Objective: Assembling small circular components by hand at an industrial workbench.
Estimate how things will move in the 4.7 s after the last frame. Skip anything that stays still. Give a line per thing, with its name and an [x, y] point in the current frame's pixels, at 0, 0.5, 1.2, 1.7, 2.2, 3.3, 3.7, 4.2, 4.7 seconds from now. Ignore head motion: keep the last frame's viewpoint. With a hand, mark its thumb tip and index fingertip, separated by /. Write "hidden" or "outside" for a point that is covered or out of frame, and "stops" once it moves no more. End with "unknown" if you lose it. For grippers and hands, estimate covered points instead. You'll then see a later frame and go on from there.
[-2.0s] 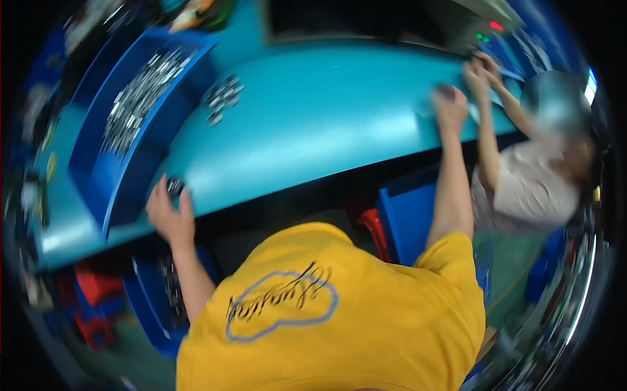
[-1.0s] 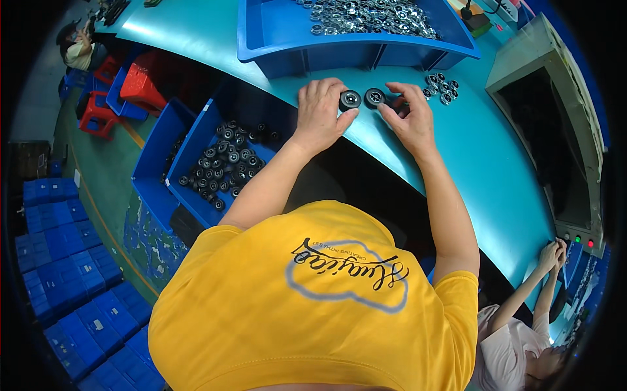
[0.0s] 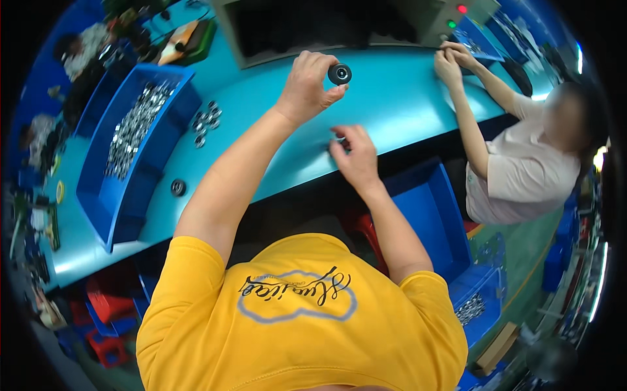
black wheel with chrome hub: [340, 73] [409, 67] [421, 74] [330, 83] [165, 199] [157, 215] [162, 208] [165, 204] [171, 198]
left hand: [342, 88]/[335, 67] [406, 77]/[406, 60] [421, 86]/[417, 69] [318, 74]/[338, 85] [178, 203]/[160, 198] [155, 224]/[161, 213] [173, 215]/[155, 204] [171, 213]/[160, 195] [180, 205]/[164, 194]
right hand: [334, 143]/[334, 132] [330, 147]/[334, 135] [330, 146]/[338, 135] [331, 152]/[333, 140] [327, 149]/[326, 141] [211, 207]/[205, 203] [200, 193]/[195, 187] [194, 187]/[188, 181] [188, 193]/[181, 174]

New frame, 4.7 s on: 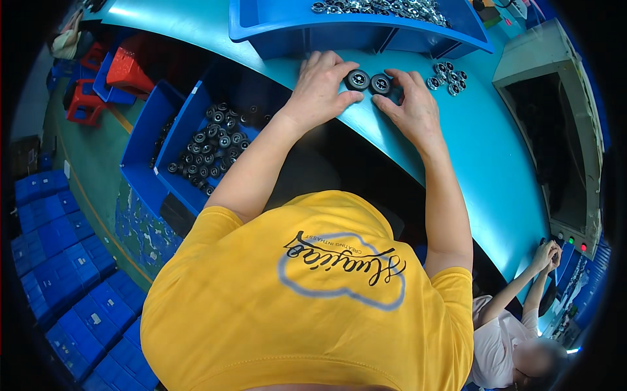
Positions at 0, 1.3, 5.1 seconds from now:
left hand: [356, 97]/[355, 68] [358, 91]/[357, 67] [495, 193]/[515, 188]
right hand: [379, 100]/[389, 77] [396, 85]/[405, 69] [558, 167]/[566, 158]

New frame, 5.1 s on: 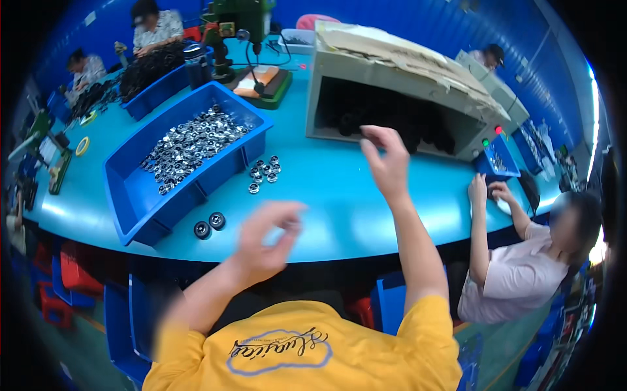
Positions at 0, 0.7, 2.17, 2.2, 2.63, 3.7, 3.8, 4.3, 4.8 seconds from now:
left hand: [300, 233]/[303, 218] [359, 268]/[366, 264] [359, 262]/[364, 258] [359, 262]/[364, 259] [362, 262]/[366, 259] [363, 264]/[366, 261] [363, 263]/[366, 260] [361, 264]/[366, 261] [360, 262]/[369, 257]
right hand: [375, 144]/[374, 131] [388, 122]/[393, 110] [394, 123]/[399, 109] [398, 121]/[403, 108] [426, 145]/[434, 137] [422, 124]/[430, 122] [409, 124]/[419, 118] [331, 104]/[337, 88] [328, 91]/[330, 82]

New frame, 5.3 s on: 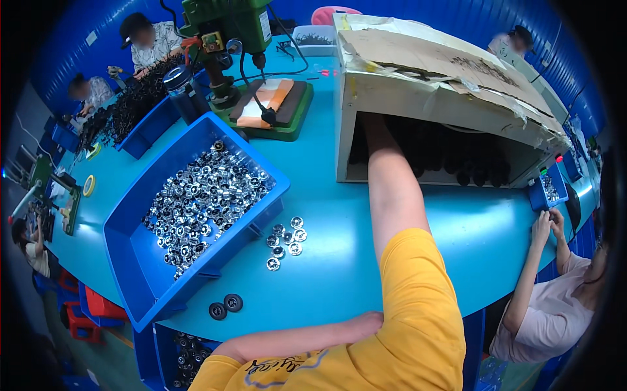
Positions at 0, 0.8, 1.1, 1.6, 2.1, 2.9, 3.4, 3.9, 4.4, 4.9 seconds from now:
black rubber tire: hidden hidden hidden [389, 149] [379, 142] [335, 236] [341, 246] [320, 240] [313, 232] [324, 238]
black rubber tire: hidden hidden hidden hidden hidden [350, 263] [400, 152] [397, 157] [391, 215] [391, 215]
left hand: [387, 337]/[398, 329] [391, 328]/[401, 323] [395, 335]/[404, 331] [401, 332]/[407, 329] [402, 333]/[408, 331] [335, 255]/[331, 245] [339, 255]/[335, 254] [303, 236]/[320, 243] [309, 238]/[317, 239] [312, 242]/[321, 243]
right hand: [351, 86]/[357, 76] [355, 82]/[365, 75] [355, 86]/[367, 76] [376, 149]/[390, 136] [373, 143]/[385, 127] [344, 221]/[335, 224] [396, 155]/[395, 131] [400, 153]/[398, 145] [322, 247]/[323, 234] [323, 249]/[327, 246]

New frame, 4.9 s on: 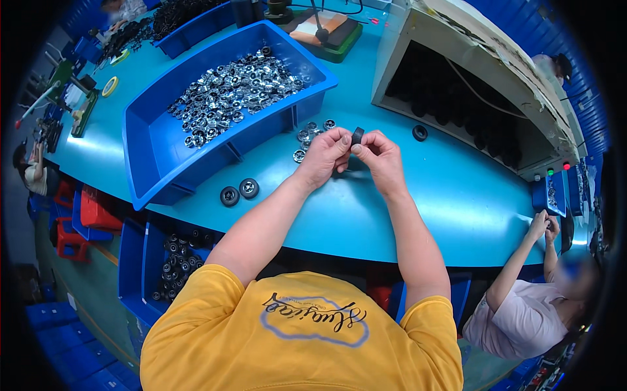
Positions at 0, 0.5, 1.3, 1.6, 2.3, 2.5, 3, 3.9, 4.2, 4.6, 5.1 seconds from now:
black rubber tire: [357, 138] [360, 137] [359, 140] [355, 142] [354, 140] [354, 138] [351, 140] [321, 125] [323, 126] [334, 130] [342, 132]
chrome wheel hub: [329, 124] [329, 124] [329, 124] [329, 124] [329, 124] [329, 124] [329, 124] [335, 126] [338, 126] [360, 131] [352, 135]
left hand: [346, 137]/[352, 143] [354, 144]/[354, 142] [354, 148]/[357, 147] [350, 141]/[351, 144] [348, 140]/[352, 144] [351, 143]/[350, 144] [347, 139]/[351, 143] [308, 120]/[316, 127] [311, 121]/[320, 126] [322, 125]/[331, 126] [336, 133]/[341, 132]
right hand: [353, 148]/[357, 148] [359, 147]/[361, 146] [361, 146]/[362, 148] [355, 152]/[358, 152] [353, 153]/[358, 151] [354, 150]/[357, 148] [351, 152]/[355, 151] [332, 131]/[336, 120] [335, 132]/[343, 124] [355, 140]/[361, 124] [350, 146]/[359, 130]

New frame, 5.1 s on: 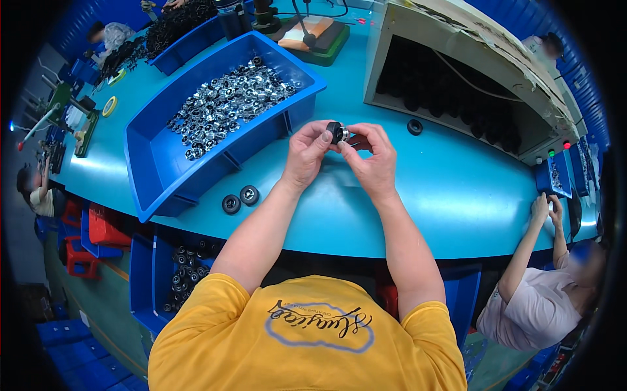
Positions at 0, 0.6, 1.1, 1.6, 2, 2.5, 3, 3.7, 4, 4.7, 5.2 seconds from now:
black rubber tire: [334, 132] [337, 135] [331, 136] [334, 136] [333, 137] [340, 137] [343, 142] [343, 140] [342, 142] [334, 140] [342, 139]
chrome wheel hub: [344, 135] [342, 138] [330, 139] [334, 138] [333, 139] [341, 138] stops
left hand: [328, 134]/[333, 133] [333, 136]/[334, 126] [331, 135]/[334, 127] [338, 137]/[339, 127] [337, 138]/[340, 127] [342, 145]/[344, 123] [344, 152]/[342, 124] [348, 154]/[349, 134] [349, 155]/[345, 131] [342, 144]/[339, 132] [348, 155]/[345, 130]
right hand: [344, 145]/[351, 129] [344, 145]/[347, 132] [342, 148]/[347, 129] [341, 148]/[343, 136] [341, 147]/[342, 135] [344, 139]/[343, 134] [345, 141]/[345, 135] [355, 135]/[347, 132] [354, 134]/[345, 132] [347, 139]/[342, 132] [351, 136]/[345, 134]

